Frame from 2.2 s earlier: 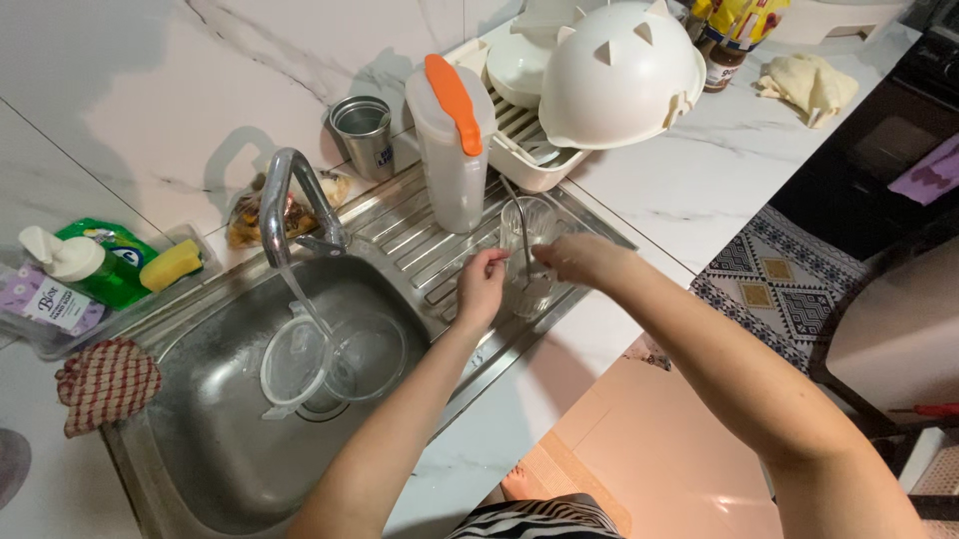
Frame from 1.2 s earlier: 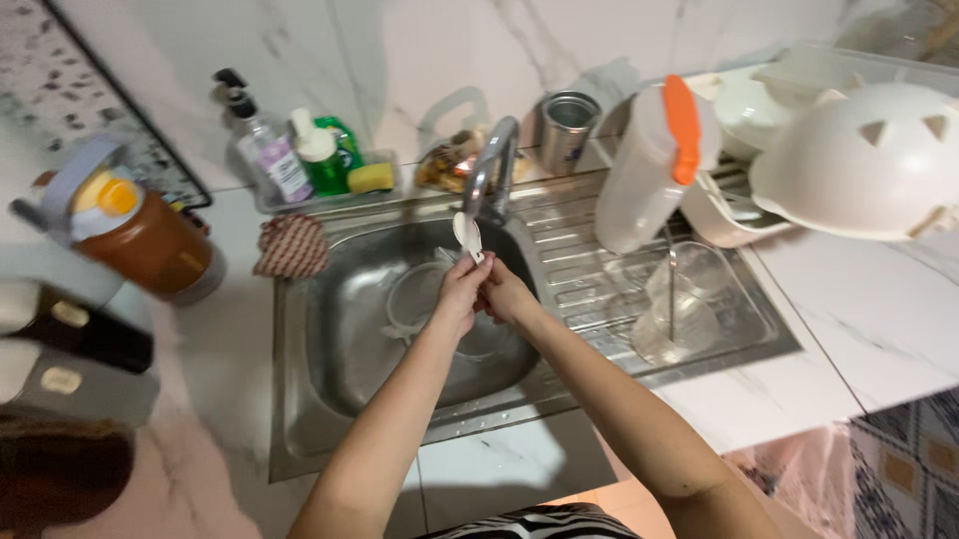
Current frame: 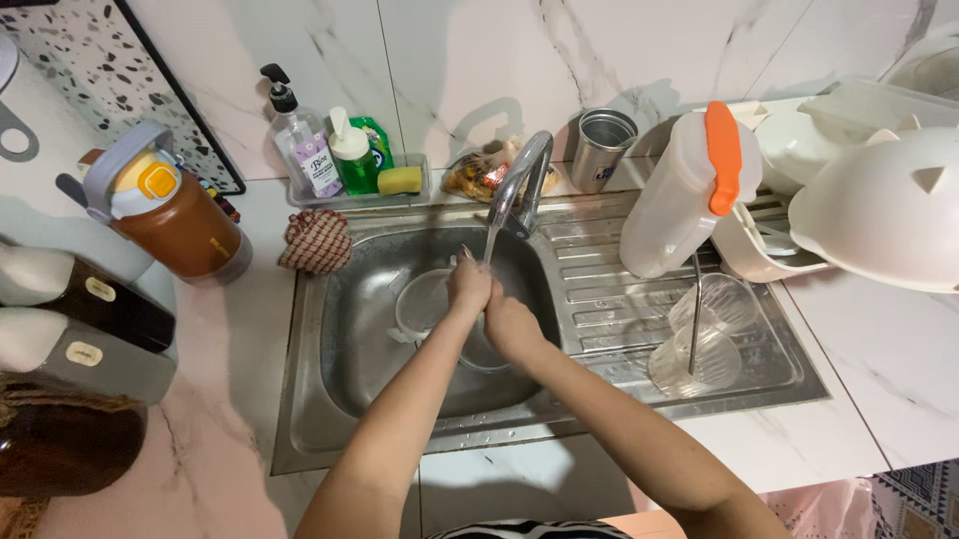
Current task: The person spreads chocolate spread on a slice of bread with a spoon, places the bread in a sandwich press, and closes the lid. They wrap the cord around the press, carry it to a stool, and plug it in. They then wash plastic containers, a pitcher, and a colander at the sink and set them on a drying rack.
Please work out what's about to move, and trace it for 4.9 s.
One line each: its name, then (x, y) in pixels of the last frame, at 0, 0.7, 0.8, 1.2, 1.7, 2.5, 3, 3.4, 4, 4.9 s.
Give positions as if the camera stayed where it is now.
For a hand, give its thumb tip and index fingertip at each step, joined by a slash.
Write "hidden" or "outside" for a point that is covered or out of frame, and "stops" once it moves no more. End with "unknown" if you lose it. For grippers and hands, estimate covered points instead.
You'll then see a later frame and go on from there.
small white plastic spoon: (477, 283) (480, 289) (477, 291) hidden hidden hidden (496, 335) stops
long translucent plastic utensil: hidden hidden hidden hidden hidden (510, 322) (505, 343) (500, 362) stops
ribbed clear glass: (715, 304) (715, 304) (715, 304) (715, 304) (715, 304) (715, 304) (715, 304) (715, 305) (568, 297) (460, 246)
ribbed clear glass: (694, 362) (694, 362) (694, 362) (694, 362) (694, 362) (694, 362) (694, 362) (698, 377) (569, 366) (450, 305)
bent metal straw: (695, 316) (695, 316) (695, 316) (695, 316) (695, 316) (695, 316) (695, 317) (694, 318) (565, 302) (459, 296)
left hand: (487, 257)/(479, 254) (470, 239)/(486, 254) (456, 238)/(483, 255) (482, 237)/(481, 257) (495, 234)/(489, 248) (507, 256)/(508, 264) (625, 297)/(626, 295) (667, 356)/(674, 317) (531, 288)/(536, 291) (464, 298)/(468, 282)
right hand: (496, 310)/(499, 285) (494, 323)/(498, 306) (475, 324)/(494, 314) (484, 319)/(484, 306) (496, 320)/(496, 311) (525, 332)/(537, 342) (652, 324)/(645, 316) (695, 344)/(693, 320) (572, 318)/(565, 316) (487, 263)/(472, 257)

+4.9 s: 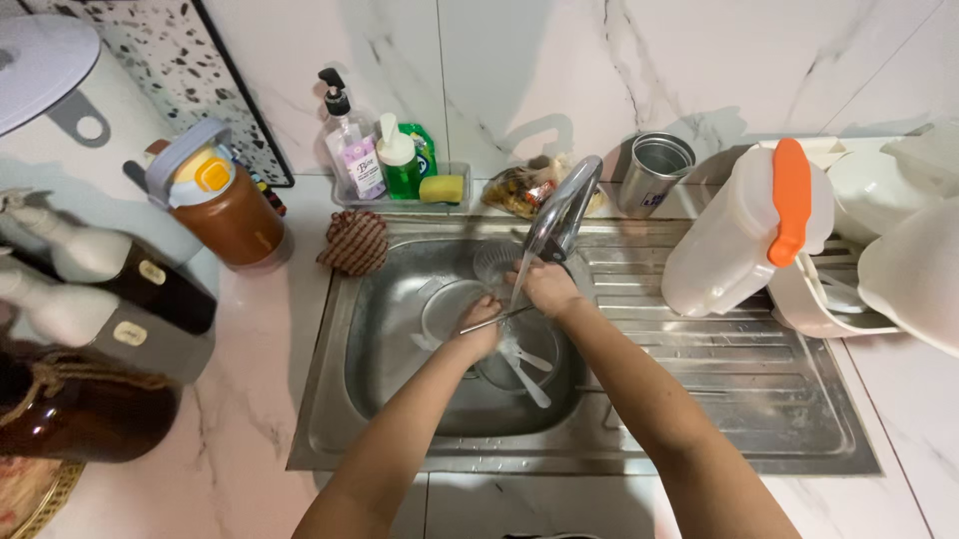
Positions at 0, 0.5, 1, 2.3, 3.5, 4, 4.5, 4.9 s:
translucent plastic pitcher: (730, 250) (730, 250) (730, 250) (713, 263) (640, 243) (649, 238) stops
clear pitcher lid with orange strip: (787, 199) (787, 199) (787, 199) (733, 217) (561, 316) (556, 311) (509, 302) (521, 282)
ribbed clear glass: (499, 266) (494, 274) (476, 304) stops
ribbed clear glass: (482, 325) (475, 318) (462, 346) stops
bent metal straw: (493, 319) (505, 342) (518, 366) hidden hidden hidden hidden hidden
left hand: (497, 319)/(503, 302) (490, 308)/(495, 308) (537, 261)/(542, 270) (718, 285)/(702, 215) (537, 273)/(545, 268) (479, 274)/(486, 270) (468, 275)/(472, 275) (483, 270)/(516, 265)
right hand: (524, 286)/(510, 278) (519, 289)/(512, 288) (530, 307)/(525, 286) (705, 283)/(727, 294) (666, 267)/(693, 265) (492, 286)/(495, 281) (523, 278)/(523, 264) (499, 306)/(497, 288)

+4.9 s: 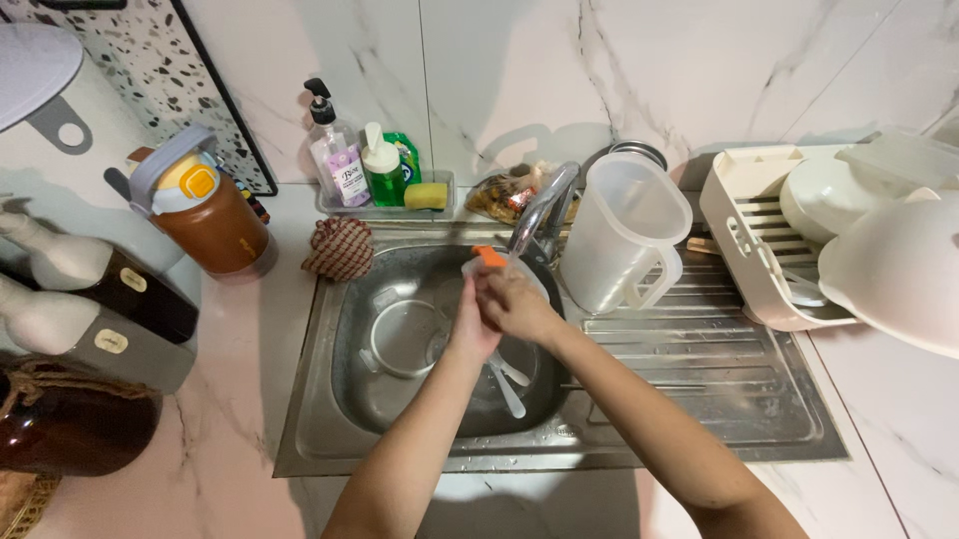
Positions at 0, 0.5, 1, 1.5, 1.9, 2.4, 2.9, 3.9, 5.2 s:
translucent plastic pitcher: (622, 235) (622, 235) (622, 235) (623, 229) (569, 309) (421, 326) (447, 314) (465, 294) (479, 287)
clear pitcher lid with orange strip: (505, 281) (486, 288) (512, 297) (533, 309) (468, 301) (323, 307) (308, 333) stops
left hand: (468, 271)/(500, 267) (451, 293)/(464, 286) (500, 277)/(510, 273) (520, 282)/(531, 264) (468, 286)/(472, 269) (314, 296)/(303, 262) (395, 282)/(386, 261) (412, 291)/(419, 306) (421, 282)/(436, 293)
right hand: (484, 305)/(481, 288) (482, 290)/(491, 253) (510, 266)/(506, 280) (617, 244)/(633, 219) (609, 244)/(621, 242) (475, 270)/(475, 278) (482, 268)/(487, 273) (501, 323)/(487, 309) (453, 317)/(436, 293)

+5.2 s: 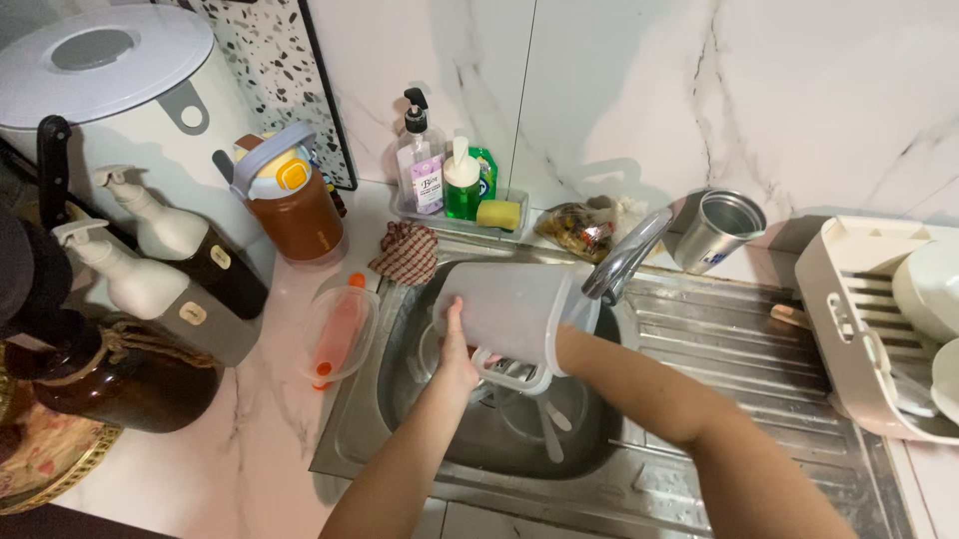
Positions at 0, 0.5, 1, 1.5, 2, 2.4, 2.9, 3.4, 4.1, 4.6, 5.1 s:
translucent plastic pitcher: (512, 313) (511, 312) (508, 309) (517, 314) (519, 325) (520, 327) (494, 313) (513, 321) (488, 296) (555, 319) (659, 359)
left hand: (456, 297)/(470, 309) (459, 299)/(452, 316) (461, 297)/(440, 312) (451, 298)/(456, 293) (453, 301)/(478, 305) (445, 301)/(478, 305) (434, 307)/(435, 317) (435, 311)/(470, 307) (432, 288)/(409, 283) (469, 300)/(478, 298) (576, 306)/(604, 322)
right hand: (479, 339)/(467, 311) (471, 342)/(464, 311) (504, 320)/(488, 314) (541, 383)/(522, 365) (557, 333)/(544, 342) (600, 330)/(576, 324) (562, 317)/(552, 316) (574, 337)/(578, 325) (522, 331)/(518, 329) (597, 349)/(601, 324) (733, 386)/(726, 369)

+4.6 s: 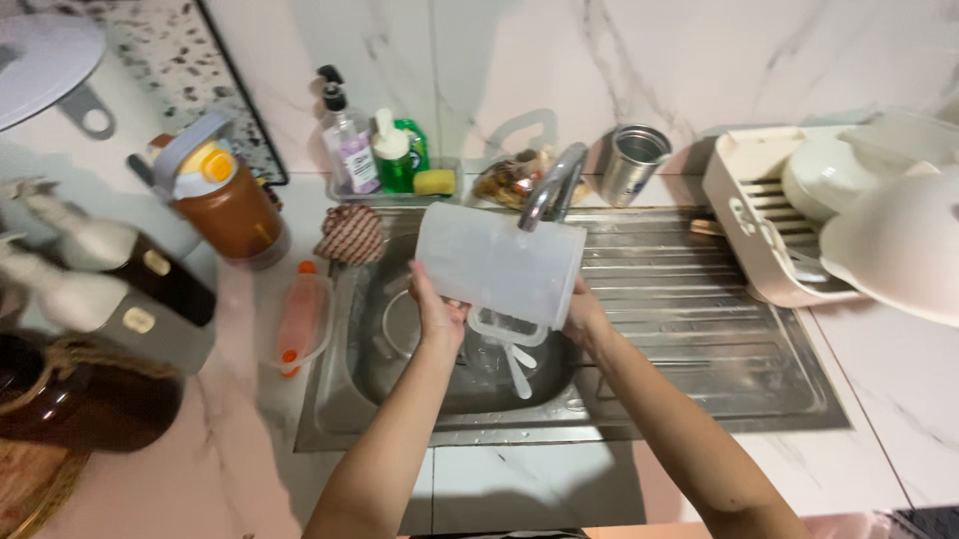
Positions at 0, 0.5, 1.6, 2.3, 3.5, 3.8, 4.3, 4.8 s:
translucent plastic pitcher: (501, 269) (596, 288) (427, 261) (415, 250) (361, 192) (295, 219) (254, 258) (231, 258)
clear pitcher lid with orange strip: (297, 319) (297, 319) (297, 319) (297, 319) (302, 303) (359, 311) (380, 314) (487, 280)
left hand: (415, 265)/(426, 266) (517, 254)/(545, 265) (393, 260)/(353, 273) (406, 247)/(311, 244) (341, 327)/(317, 306) (390, 337)/(376, 299) (408, 324)/(392, 300) (442, 269)/(454, 269)
right hand: (543, 289)/(543, 267) (665, 299)/(657, 286) (503, 292)/(505, 295) (545, 219)/(544, 215) (413, 216)/(431, 198) (342, 231)/(358, 202) (294, 250)/(295, 179) (532, 249)/(559, 213)

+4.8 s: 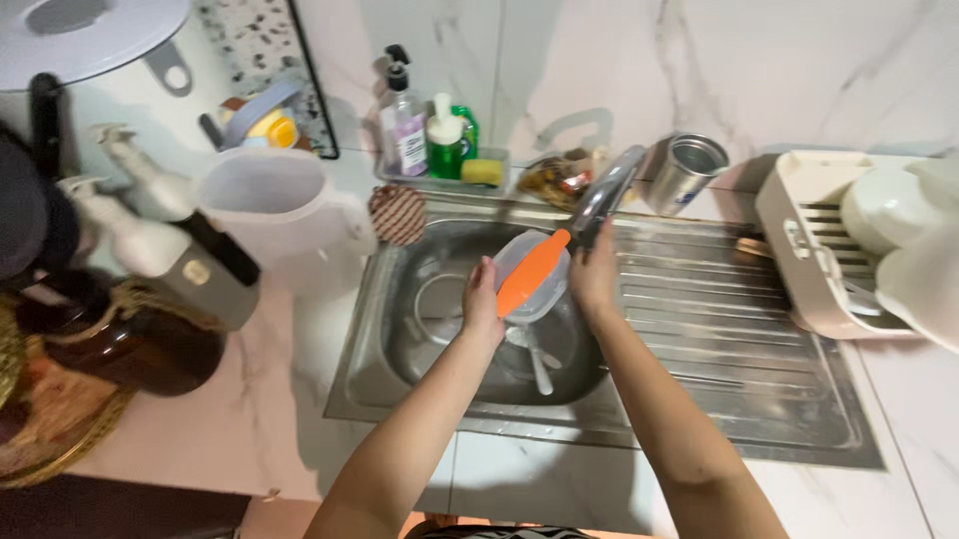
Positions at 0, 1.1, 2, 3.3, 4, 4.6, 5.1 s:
clear pitcher lid with orange strip: (530, 274) (534, 278) (547, 267) (520, 249) (438, 177) (271, 159) (275, 170)
left hand: (486, 258)/(497, 260) (482, 264)/(496, 270) (544, 264)/(525, 245) (510, 266)/(515, 256) (446, 301)/(452, 278) (420, 279)/(413, 263) (519, 308)/(516, 292)
right hand: (579, 249)/(612, 215) (588, 257)/(602, 219) (548, 230)/(546, 226) (565, 244)/(562, 218) (502, 188)/(491, 180) (346, 146)/(344, 135) (508, 269)/(514, 269)

